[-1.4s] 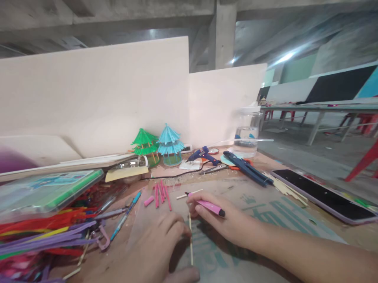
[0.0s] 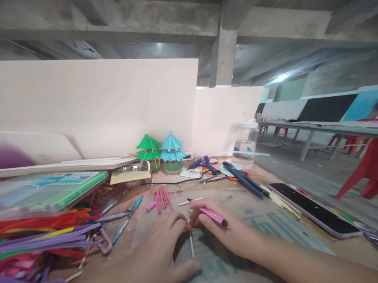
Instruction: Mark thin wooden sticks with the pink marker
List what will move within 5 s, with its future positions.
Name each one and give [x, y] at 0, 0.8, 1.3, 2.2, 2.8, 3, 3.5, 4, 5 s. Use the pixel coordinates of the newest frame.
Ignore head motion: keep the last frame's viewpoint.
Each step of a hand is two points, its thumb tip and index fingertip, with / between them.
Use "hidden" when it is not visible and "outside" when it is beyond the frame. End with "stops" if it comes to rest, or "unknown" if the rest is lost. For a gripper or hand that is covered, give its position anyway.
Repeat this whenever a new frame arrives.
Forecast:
pink marker: [209, 213] [209, 217] [209, 216] [219, 205] [217, 206] [216, 206] [214, 208] stops
thin wooden stick: [191, 241] [193, 244] [194, 246] [200, 245] stops
left hand: [194, 267]/[195, 240] [198, 273]/[197, 236] [200, 279]/[198, 236] [199, 251]/[203, 246] [193, 249]/[203, 246] [193, 249]/[203, 247] [191, 248]/[203, 247] stops
right hand: [198, 215]/[189, 210] [200, 221]/[191, 213] [199, 219]/[189, 212] [207, 203]/[203, 209] [204, 208]/[209, 213] [204, 208]/[208, 213] [202, 209]/[205, 214] stops

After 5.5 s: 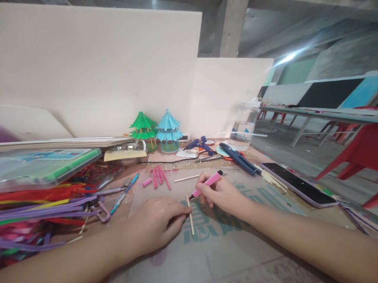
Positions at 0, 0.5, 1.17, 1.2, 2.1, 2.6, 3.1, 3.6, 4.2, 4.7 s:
left hand: [183, 217]/[193, 217] [184, 216]/[193, 217] [186, 229]/[189, 204] [187, 232]/[189, 201] [190, 233]/[193, 198] [191, 233]/[195, 199] [191, 233]/[193, 200] stops

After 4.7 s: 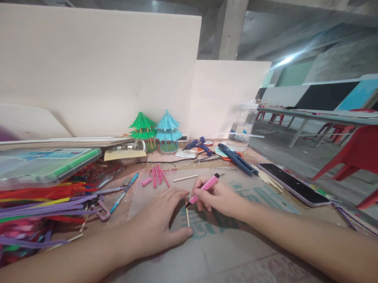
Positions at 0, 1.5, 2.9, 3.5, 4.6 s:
left hand: [188, 232]/[193, 202] [190, 226]/[192, 201] [189, 226]/[191, 200] [189, 227]/[191, 203] [187, 222]/[191, 204]

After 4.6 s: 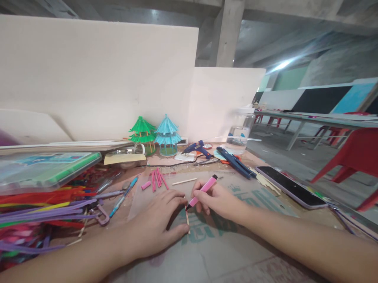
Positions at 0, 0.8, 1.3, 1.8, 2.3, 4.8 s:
pink marker: [203, 191] [206, 190] [208, 197] [211, 197] [208, 192] [223, 186]
thin wooden stick: [187, 218] [188, 219] [191, 229] [193, 230] [189, 217] [191, 228]
left hand: [186, 226]/[191, 208] [187, 226]/[191, 207] [192, 242]/[189, 214] [193, 245]/[189, 215] [188, 226]/[191, 207] [189, 234]/[187, 217]
right hand: [189, 194]/[194, 198] [192, 189]/[190, 200] [194, 197]/[193, 213] [191, 204]/[196, 211] [189, 200]/[198, 202] [203, 200]/[211, 206]

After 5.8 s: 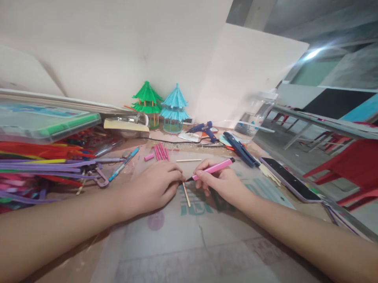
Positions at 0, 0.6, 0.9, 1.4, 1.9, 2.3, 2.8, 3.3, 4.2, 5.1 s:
pink marker: [211, 170] [210, 177] [209, 184] [210, 182] [209, 180] [209, 182] [209, 182] [209, 181] [209, 178] [209, 176]
right hand: [192, 174]/[197, 177] [191, 184]/[196, 187] [191, 194]/[196, 196] [190, 191]/[196, 194] [190, 190]/[197, 192] [189, 192]/[197, 194] [190, 192]/[197, 194] [190, 190]/[195, 192] [189, 185]/[194, 189] [190, 184]/[194, 187]

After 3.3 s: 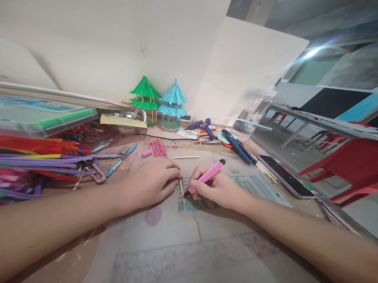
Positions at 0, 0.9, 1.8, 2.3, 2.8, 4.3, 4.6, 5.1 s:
pink marker: [206, 177] [206, 174] [206, 172] [206, 175] [205, 175] [206, 174] [206, 170] [206, 169]
right hand: [187, 186]/[192, 188] [186, 181]/[191, 185] [187, 180]/[191, 183] [185, 185]/[192, 186] [185, 187]/[193, 187] [186, 182]/[192, 184] [186, 177]/[191, 180] [186, 174]/[190, 178]

